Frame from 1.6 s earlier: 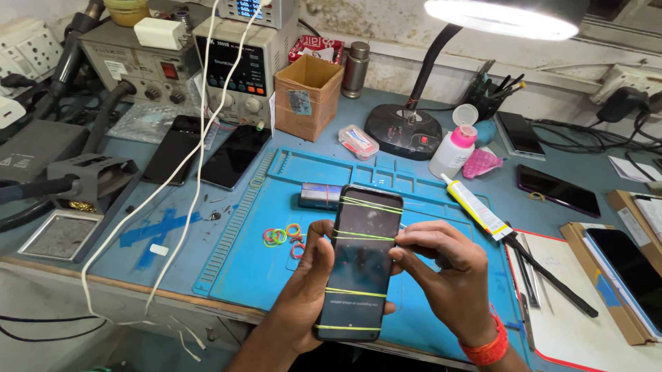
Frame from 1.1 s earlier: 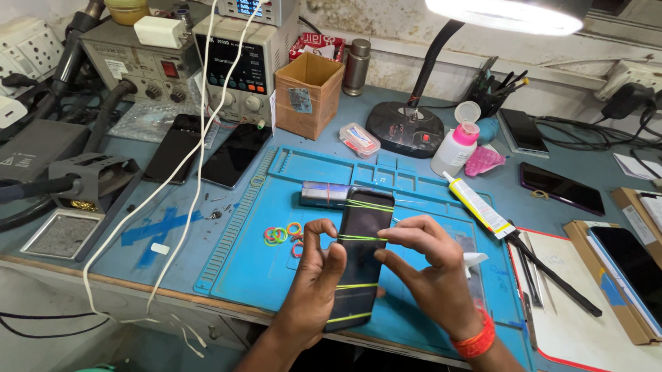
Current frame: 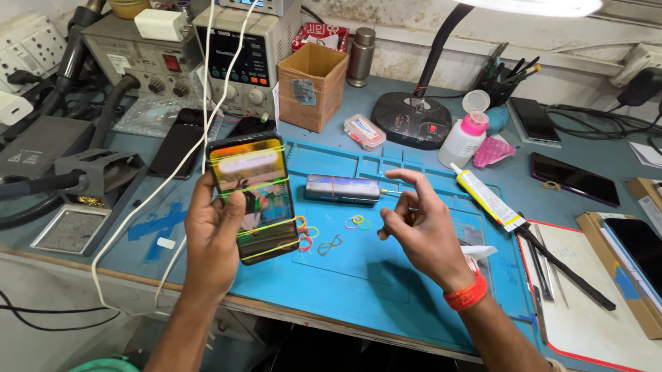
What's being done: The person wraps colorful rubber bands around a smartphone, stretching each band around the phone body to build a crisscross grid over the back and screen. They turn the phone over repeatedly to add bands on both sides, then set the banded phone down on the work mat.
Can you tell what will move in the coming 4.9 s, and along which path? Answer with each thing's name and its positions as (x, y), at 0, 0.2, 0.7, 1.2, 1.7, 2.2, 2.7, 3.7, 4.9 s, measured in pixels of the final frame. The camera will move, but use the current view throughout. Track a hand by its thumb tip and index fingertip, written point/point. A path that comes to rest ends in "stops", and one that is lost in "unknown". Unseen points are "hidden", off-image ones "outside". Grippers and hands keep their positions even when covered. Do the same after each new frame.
black smartphone with rubber bands: (253, 198) (270, 213) (308, 229) (266, 208) (244, 211) (239, 213) (300, 223) (294, 205) (332, 321)
small bunch of green and pink rubber bands: (358, 222) (358, 222) (371, 218) (385, 212) (387, 217) (388, 222) stops
lime green rubber band: hidden hidden hidden hidden hidden hidden (351, 189) (321, 200) (442, 252)
left hand: (241, 195)/(241, 172) (256, 209)/(256, 187) (296, 226)/(296, 200) (263, 189)/(251, 174) (232, 191)/(217, 174) (229, 194)/(213, 177) (300, 202)/(286, 182) (250, 151)/(266, 151) (316, 350)/(379, 291)
right hand: (383, 212)/(387, 177) (373, 216)/(378, 186) (385, 212)/(388, 210) (386, 216)/(382, 206) (355, 226)/(352, 212) (329, 231)/(334, 228) (367, 185)/(369, 178) (347, 227)/(352, 227) (509, 213)/(493, 233)

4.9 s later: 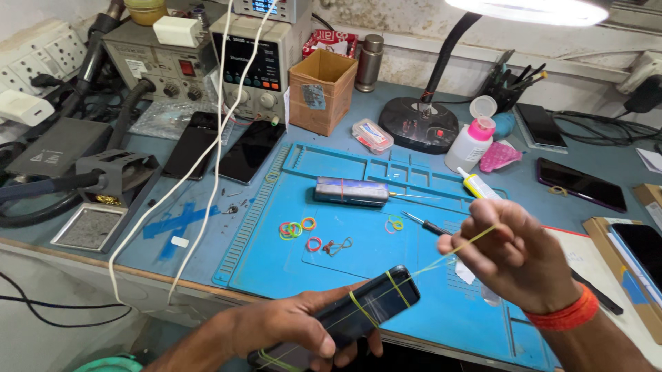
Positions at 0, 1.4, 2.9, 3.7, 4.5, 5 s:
black smartphone with rubber bands: (341, 320) (371, 261) (321, 208) (323, 219) (276, 219) (262, 224)
lime green rubber band: (450, 254) (390, 230) (326, 210) (327, 222) hidden hidden
left hand: (326, 347)/(387, 292) (365, 308)/(394, 247) (351, 237)/(311, 177) (348, 241)/(312, 185) (291, 216)/(269, 173) (269, 212)/(242, 188)
right hand: (517, 216)/(501, 236) (408, 291)/(391, 244) (331, 211)/(336, 203) (333, 223)/(338, 214) (344, 220)/(344, 213) (318, 231)/(313, 223)

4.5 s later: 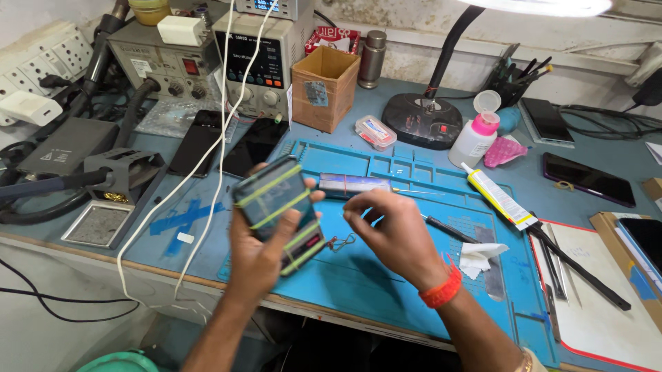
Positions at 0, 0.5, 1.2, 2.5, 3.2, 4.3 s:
black smartphone with rubber bands: (279, 215) (266, 220) (283, 218) (291, 214) (322, 205) (373, 296)
pink rubber band: hidden hidden hidden (317, 167) (335, 202) (455, 261)
yellow rubber band: hidden hidden (349, 220) (355, 233) stops
left hand: (294, 212)/(272, 170) (273, 208)/(245, 184) (278, 190)/(266, 186) (308, 185)/(313, 165) (259, 155)/(281, 146) (355, 349)/(401, 273)
right hand: (347, 216)/(347, 210) (322, 227)/(317, 220) (355, 232)/(357, 228) (325, 171)/(320, 168) (361, 235)/(383, 242) (547, 224)/(515, 246)

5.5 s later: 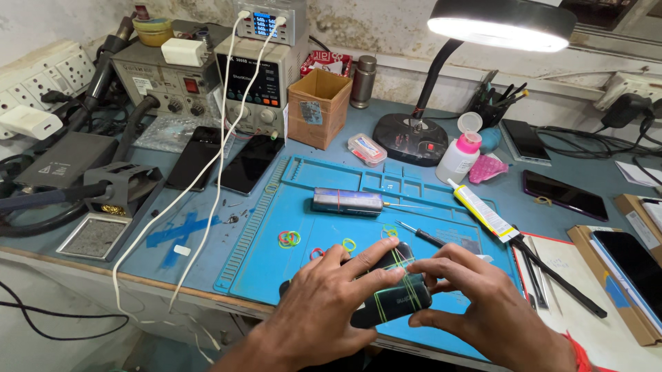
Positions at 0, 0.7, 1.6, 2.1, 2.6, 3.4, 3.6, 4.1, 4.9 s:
black smartphone with rubber bands: (383, 289) (401, 262) (373, 219) (380, 223) (377, 223) (393, 240) (393, 241) (392, 240) (368, 212)
pink rubber band: (398, 265) (420, 252) hidden hidden hidden hidden hidden hidden (368, 222)
left hand: (367, 331)/(399, 274) (393, 311)/(406, 246) (386, 254)/(373, 180) (403, 265)/(382, 196) (400, 266)/(380, 198) (407, 219)/(394, 205) (399, 206)/(386, 205) (389, 200)/(384, 198) (284, 193)/(334, 184)
right hand: (411, 326)/(407, 271) (433, 289)/(439, 252) (379, 230)/(382, 210) (371, 256)/(388, 234) (368, 260)/(385, 248) (418, 208)/(415, 200) (416, 208)/(410, 203) (417, 209)/(412, 203) (419, 220)/(414, 192)

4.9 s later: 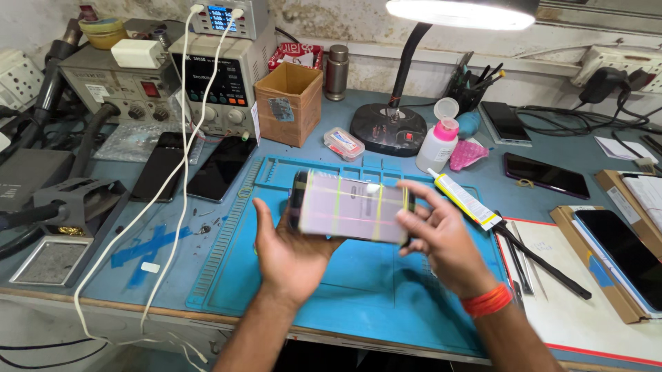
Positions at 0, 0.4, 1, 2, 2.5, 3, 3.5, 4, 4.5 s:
black smartphone with rubber bands: (350, 209) (362, 232) (348, 223) (356, 233) (361, 239) (377, 272) stops
slim black tool with metal tip: (416, 235) (416, 235) (416, 235) (416, 235) (416, 235) (416, 235) (453, 240) (512, 251) (511, 243)
crumpled white tissue: (445, 263) (445, 263) (445, 263) (445, 263) (445, 263) (444, 260) (470, 277) (524, 285) (524, 275)
pink rubber band: (350, 219) (368, 232) (358, 222) (365, 232) (370, 239) (385, 272) (382, 272) (383, 272) (384, 284)
left hand: (259, 196)/(313, 183) (319, 205)/(378, 204) (309, 204)/(365, 197) (317, 208)/(378, 211) (324, 216)/(385, 217) (377, 264)/(349, 222) (376, 277)/(347, 224) (393, 290)/(369, 235) (334, 244)/(335, 197)
right hand: (401, 213)/(395, 184) (395, 190)/(394, 162) (356, 283)/(378, 200) (378, 296)/(385, 215) (382, 284)/(397, 217) (443, 260)/(447, 238) (465, 261)/(471, 249) (519, 278)/(535, 256) (536, 262)/(539, 258)

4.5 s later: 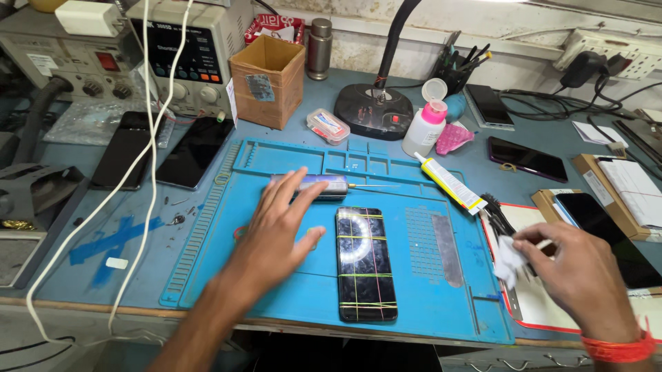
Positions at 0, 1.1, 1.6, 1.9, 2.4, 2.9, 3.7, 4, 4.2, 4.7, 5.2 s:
dark cylindrical rotary tool with needle tip: (312, 187) (299, 157) (291, 154) stops
crumpled white tissue: (509, 259) (479, 249) stops
yellow rubber band: (313, 235) (313, 235) (313, 235) (310, 233) (304, 230) (308, 225) (297, 240) stops
red rubber bands: (281, 250) (281, 250) (281, 250) (281, 250) (302, 223) (306, 215) (305, 214) (309, 207) stops
dark twisted rubber band: (302, 249) (302, 249) (302, 249) (307, 245) (313, 238) (319, 232) (311, 241) (309, 244) (307, 247) (304, 253) (301, 259)
bunch of green, yellow and orange rubber bands: (247, 236) (247, 236) (247, 236) (258, 239) (263, 242) hidden hidden hidden hidden hidden (262, 247)
left hand: (320, 232)/(321, 184) (292, 164)/(302, 143) (261, 221)/(259, 194) (262, 246)/(264, 234) (269, 231)/(272, 225) (275, 244)/(275, 232) (308, 219)/(313, 204) (308, 224)/(311, 214) (309, 222)/(308, 213) (298, 208)/(296, 202) (149, 286)/(153, 276)
right hand: (517, 245)/(520, 241) (451, 256)/(455, 227) (332, 266)/(333, 221) (285, 266)/(297, 227) (311, 229)/(307, 223) (318, 209)/(311, 213) (317, 199)/(313, 208) (319, 201)/(314, 210) (314, 200)/(312, 209) (312, 195)/(310, 205) (310, 203)/(312, 214)

